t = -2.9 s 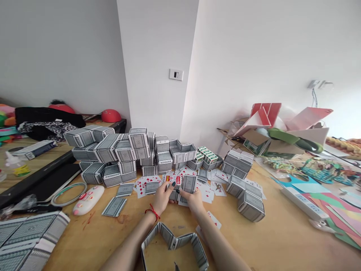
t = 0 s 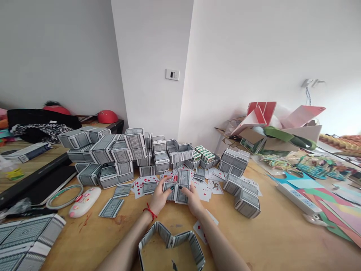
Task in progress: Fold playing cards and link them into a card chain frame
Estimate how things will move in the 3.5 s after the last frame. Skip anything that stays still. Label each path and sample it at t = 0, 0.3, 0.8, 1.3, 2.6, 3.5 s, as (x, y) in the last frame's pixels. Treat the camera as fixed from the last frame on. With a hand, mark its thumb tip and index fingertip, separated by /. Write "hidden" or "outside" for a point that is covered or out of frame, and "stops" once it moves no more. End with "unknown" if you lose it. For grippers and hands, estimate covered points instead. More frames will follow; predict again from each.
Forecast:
linked folded playing cards: (179, 188) (176, 187) (176, 185) (173, 178) (161, 177) (163, 178)
left hand: (171, 189)/(171, 178) (168, 186)/(168, 179) (167, 183)/(165, 179) (166, 181)/(166, 173) (171, 185)/(171, 183) (172, 186)/(170, 184)
right hand: (182, 188)/(180, 183) (195, 180)/(191, 184) (187, 190)/(186, 179) (190, 178)/(190, 180) (193, 179)/(190, 180) (196, 189)/(196, 194)

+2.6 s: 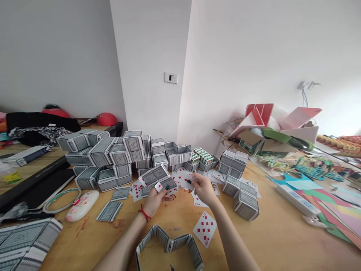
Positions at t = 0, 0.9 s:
single red-suit playing card: (186, 180) (184, 189)
right hand: (191, 181)/(189, 182) (195, 191)/(195, 196)

